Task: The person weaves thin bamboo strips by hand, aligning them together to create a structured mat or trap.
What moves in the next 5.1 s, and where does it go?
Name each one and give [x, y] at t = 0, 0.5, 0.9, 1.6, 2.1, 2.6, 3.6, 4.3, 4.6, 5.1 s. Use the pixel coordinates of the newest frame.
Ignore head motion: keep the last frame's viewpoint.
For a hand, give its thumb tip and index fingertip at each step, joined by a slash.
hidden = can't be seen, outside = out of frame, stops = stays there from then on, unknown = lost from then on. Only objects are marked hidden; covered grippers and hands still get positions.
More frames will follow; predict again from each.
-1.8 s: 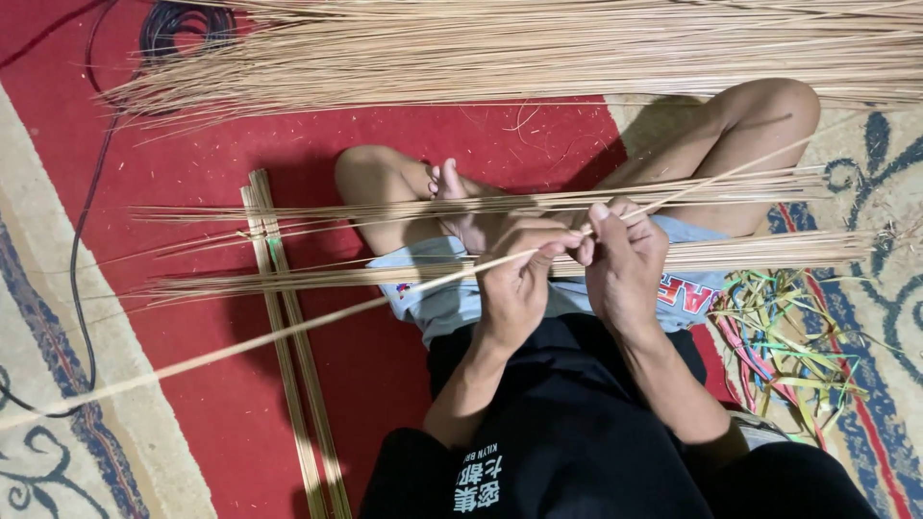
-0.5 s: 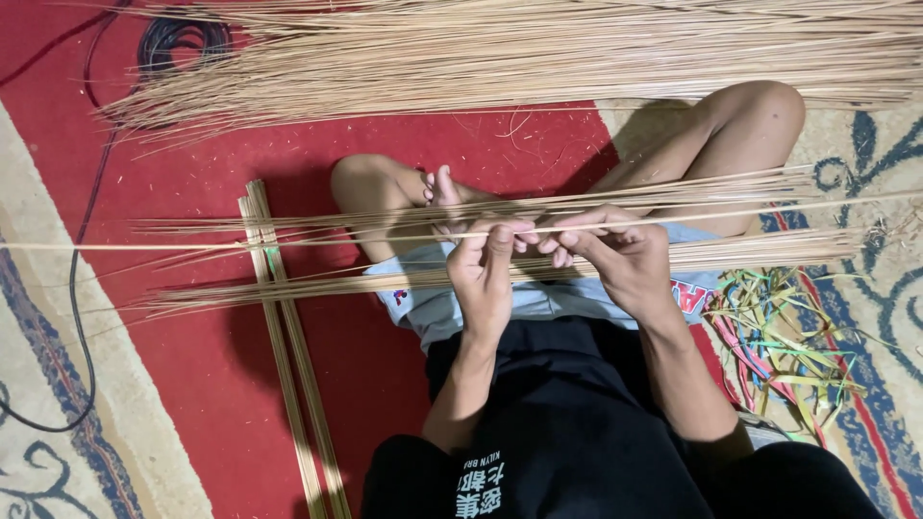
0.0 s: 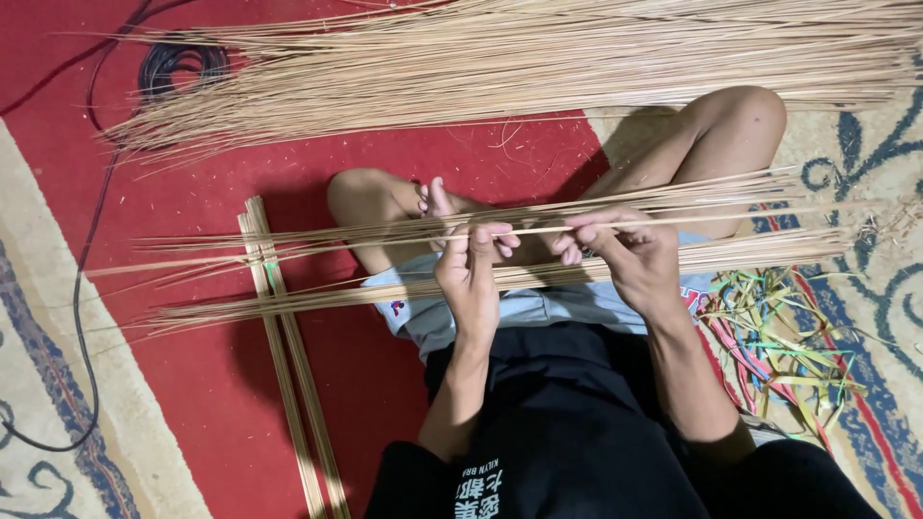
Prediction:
thin bamboo strip: [461, 236] [447, 236] [436, 244] [401, 236] [388, 254] [383, 241] [386, 244] [387, 268] [387, 267] [380, 257]
left hand: [482, 226]/[513, 229] [446, 222]/[478, 225] [487, 228]/[512, 231] [487, 223]/[516, 224] [480, 229]/[511, 229] [457, 229]/[489, 227] [449, 225]/[482, 228] [483, 247]/[508, 242] [479, 247]/[507, 242] [497, 235]/[518, 231]
right hand: [580, 229]/[569, 219] [602, 232]/[593, 219] [604, 220]/[594, 216] [596, 222]/[593, 209] [628, 208]/[596, 208] [608, 233]/[595, 235] [593, 236]/[588, 223] [638, 213]/[638, 222] [619, 216]/[631, 227] [617, 218]/[597, 218]

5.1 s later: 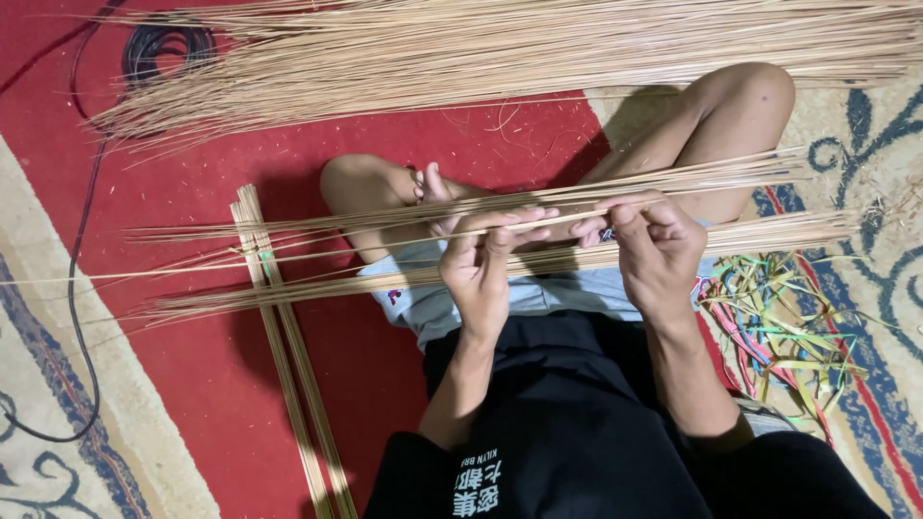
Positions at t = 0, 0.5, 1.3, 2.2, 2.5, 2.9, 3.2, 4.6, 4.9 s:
thin bamboo strip: [375, 247] [369, 246] [370, 242] [377, 269] [370, 238] [371, 224] stops
left hand: [496, 224]/[518, 219] [495, 220]/[514, 215] [503, 213]/[519, 206] [531, 222]/[537, 220] [492, 213]/[508, 209] [519, 215]/[525, 209] [523, 218]/[529, 211] [522, 208]/[526, 204] [521, 209]/[524, 203]
right hand: [621, 205]/[600, 204] [593, 215]/[578, 231] [582, 217]/[572, 223] [569, 220]/[564, 234] [608, 218]/[612, 181] [628, 213]/[614, 221] [712, 203]/[620, 227] [641, 199]/[626, 193] [643, 202]/[627, 196]

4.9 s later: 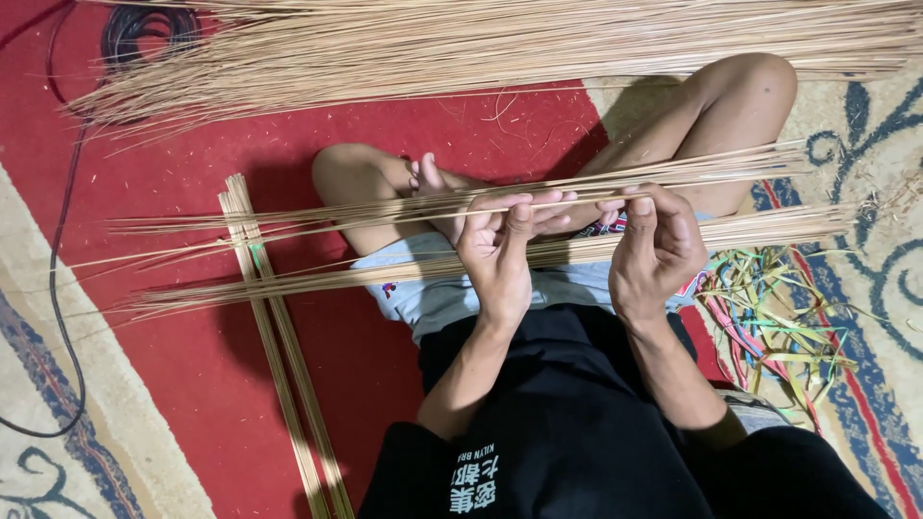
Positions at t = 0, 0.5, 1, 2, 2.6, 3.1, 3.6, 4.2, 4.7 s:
thin bamboo strip: [368, 225] [368, 233] [362, 220] [364, 223] [397, 215] hidden hidden hidden hidden
left hand: [519, 203]/[522, 197] [525, 206]/[528, 202] [506, 195]/[516, 190] [519, 197]/[531, 196] [359, 212]/[371, 237] [435, 199]/[416, 188] [448, 104]/[443, 99] [435, 108]/[437, 106] [437, 122]/[443, 124]
right hand: [643, 196]/[626, 190] [633, 195]/[618, 206] [648, 206]/[626, 232] [622, 176]/[617, 197] [777, 136]/[796, 148] [694, 144]/[704, 138] [575, 47]/[575, 24] [569, 63]/[567, 55] [586, 83]/[582, 79]

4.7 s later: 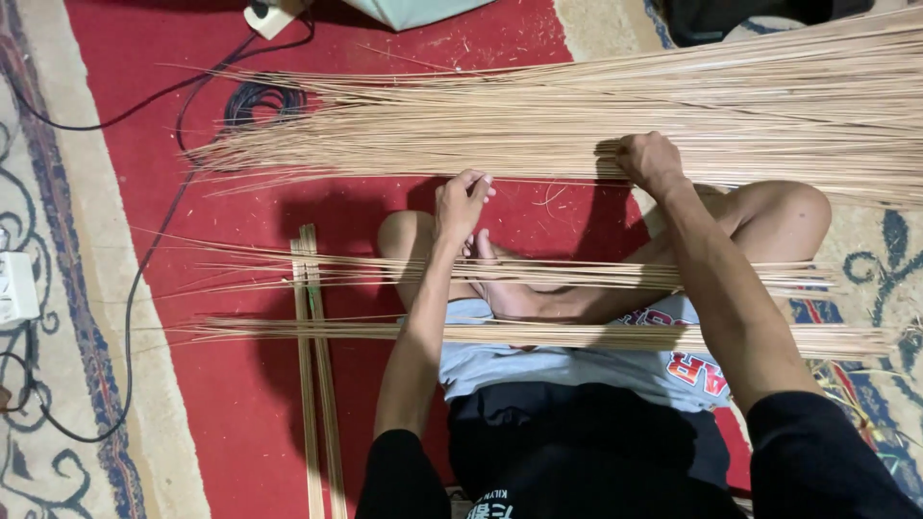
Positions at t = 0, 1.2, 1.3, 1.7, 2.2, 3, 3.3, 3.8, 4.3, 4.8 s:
thin bamboo strip: hidden [637, 207] [632, 220] [631, 254] [642, 274] [608, 299] [594, 281] [577, 290] [563, 306] [564, 306]
left hand: [487, 180]/[491, 182] [477, 202]/[499, 199] [480, 215]/[499, 209] [479, 239]/[505, 241] [513, 254]/[552, 256] [568, 282]/[600, 294] [516, 271]/[550, 273] [554, 289]/[573, 285] [511, 306]/[533, 294] [512, 304]/[532, 294]
right hand: [623, 159]/[619, 156] [803, 195]/[808, 197] [796, 207]/[805, 187] [793, 260]/[809, 250] [760, 267]/[766, 255] [627, 310]/[626, 291] [643, 293]/[644, 289] [596, 288]/[598, 283] [618, 298]/[612, 299] [617, 301]/[610, 301]

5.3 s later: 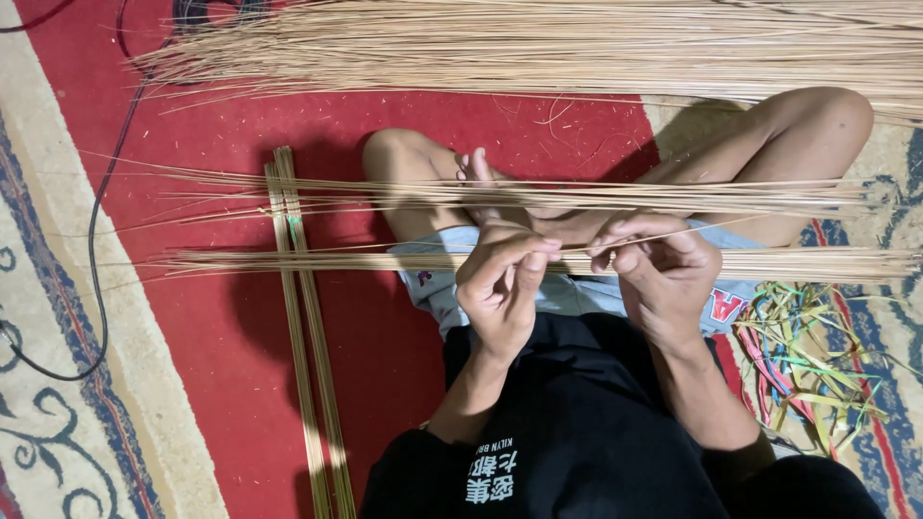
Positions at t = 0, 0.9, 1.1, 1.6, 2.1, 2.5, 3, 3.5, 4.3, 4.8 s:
thin bamboo strip: [577, 249] [555, 258] [554, 258] [557, 254] [552, 249] [551, 249] [554, 247] [554, 244] [560, 261] [552, 248]
left hand: [544, 247]/[558, 240] [540, 255]/[542, 250] [537, 247]/[539, 254] [544, 252]/[545, 249] [544, 242]/[549, 250] [541, 245]/[545, 250] [542, 245]/[546, 250] [529, 261]/[527, 238] [555, 251]/[566, 256] [532, 236]/[544, 239]
right hand: [617, 257]/[619, 233] [559, 247]/[562, 255] [562, 249]/[563, 256] [567, 245]/[571, 248] [550, 248]/[557, 246] [551, 249]/[557, 249] [581, 234]/[579, 238] [595, 233]/[587, 237] [623, 211]/[580, 254] [575, 254]/[579, 245]

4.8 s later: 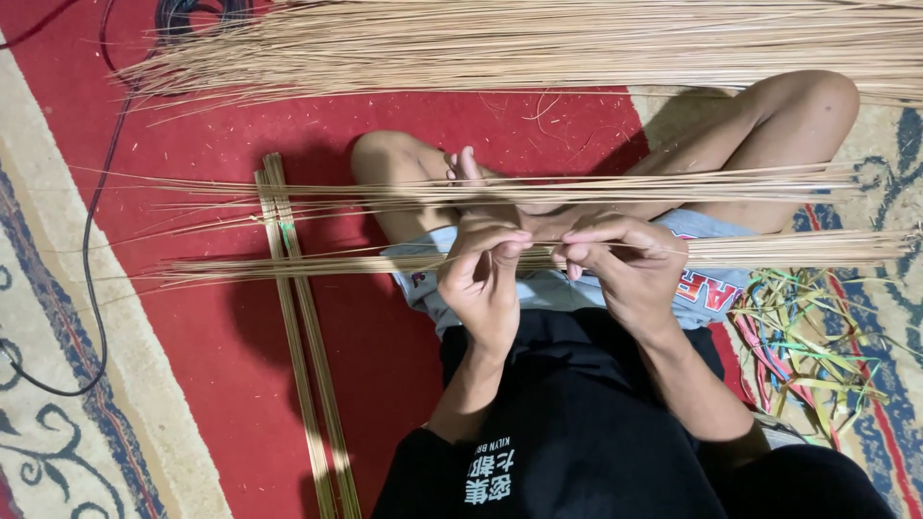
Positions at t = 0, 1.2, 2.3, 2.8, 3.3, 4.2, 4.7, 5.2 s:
thin bamboo strip: [541, 244] [528, 230] [519, 230] [503, 246] [489, 243] [480, 265] [467, 245] [460, 249]
left hand: [519, 233]/[531, 235] [518, 227]/[532, 227] [510, 222]/[532, 228] [560, 232]/[568, 235] [525, 233]/[546, 238] [535, 243]/[553, 250] [534, 231]/[553, 237] [531, 235]/[549, 243]
right hand: [564, 249]/[568, 240] [593, 218]/[585, 222] [608, 222]/[596, 234] [588, 233]/[582, 241] [590, 243]/[581, 233] [631, 200]/[604, 235] [584, 243]/[581, 236] [584, 244]/[583, 241]

